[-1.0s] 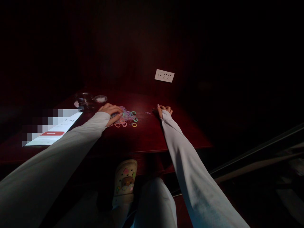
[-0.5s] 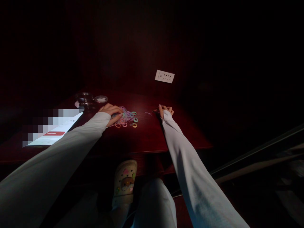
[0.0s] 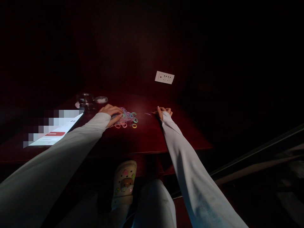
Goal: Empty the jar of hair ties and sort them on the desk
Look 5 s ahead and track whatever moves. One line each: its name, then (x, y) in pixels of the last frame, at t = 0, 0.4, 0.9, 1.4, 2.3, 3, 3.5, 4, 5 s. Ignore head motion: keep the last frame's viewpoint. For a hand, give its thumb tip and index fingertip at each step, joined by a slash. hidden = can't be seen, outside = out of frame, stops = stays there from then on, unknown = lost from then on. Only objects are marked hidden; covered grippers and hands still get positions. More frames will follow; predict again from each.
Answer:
right hand: (156, 106)/(153, 113) (160, 105)/(157, 111) (161, 105)/(156, 111) (157, 105)/(153, 110) (151, 111)/(152, 115) (151, 109)/(149, 113) (145, 110)/(144, 114) (157, 107)/(153, 110) (169, 104)/(162, 111)

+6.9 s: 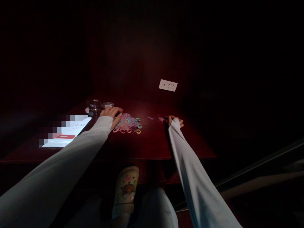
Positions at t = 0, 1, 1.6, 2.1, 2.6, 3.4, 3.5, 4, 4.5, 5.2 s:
right hand: (170, 116)/(167, 118) (164, 111)/(164, 113) (166, 110)/(164, 112) (153, 115)/(153, 116) unknown

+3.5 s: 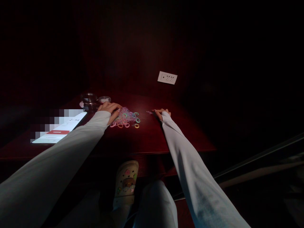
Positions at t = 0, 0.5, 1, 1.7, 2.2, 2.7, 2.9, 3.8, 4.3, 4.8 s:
small bunch of pink hair ties: (154, 111) (160, 114) (160, 114) (160, 114) (161, 114) (161, 114) (159, 113) (160, 113) hidden hidden
right hand: (155, 110)/(152, 111) (163, 112)/(164, 112) (170, 113)/(167, 110) (169, 112)/(168, 110) unknown

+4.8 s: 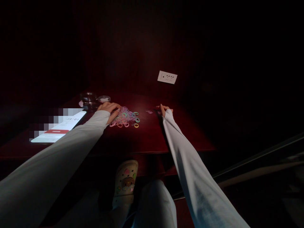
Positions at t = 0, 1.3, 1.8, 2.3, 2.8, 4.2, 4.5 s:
left hand: (118, 109)/(121, 110) (119, 110)/(121, 110) (118, 110)/(122, 110) (119, 110)/(121, 111) (119, 110)/(121, 111) (101, 104)/(107, 104) (102, 106)/(109, 106)

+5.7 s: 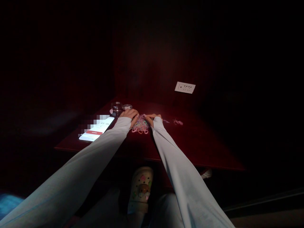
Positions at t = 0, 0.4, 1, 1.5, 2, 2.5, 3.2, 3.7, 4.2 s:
few thin pastel hair ties: (143, 116) (143, 116) (143, 115) (147, 115) (182, 118) (168, 121) (170, 123) stops
right hand: (144, 112)/(143, 116) (143, 112)/(141, 117) (144, 112)/(143, 118) (146, 113)/(146, 117) (184, 115)/(183, 120) (170, 117)/(169, 122) (171, 125)/(171, 123) (173, 123)/(173, 123) (173, 121)/(173, 124)

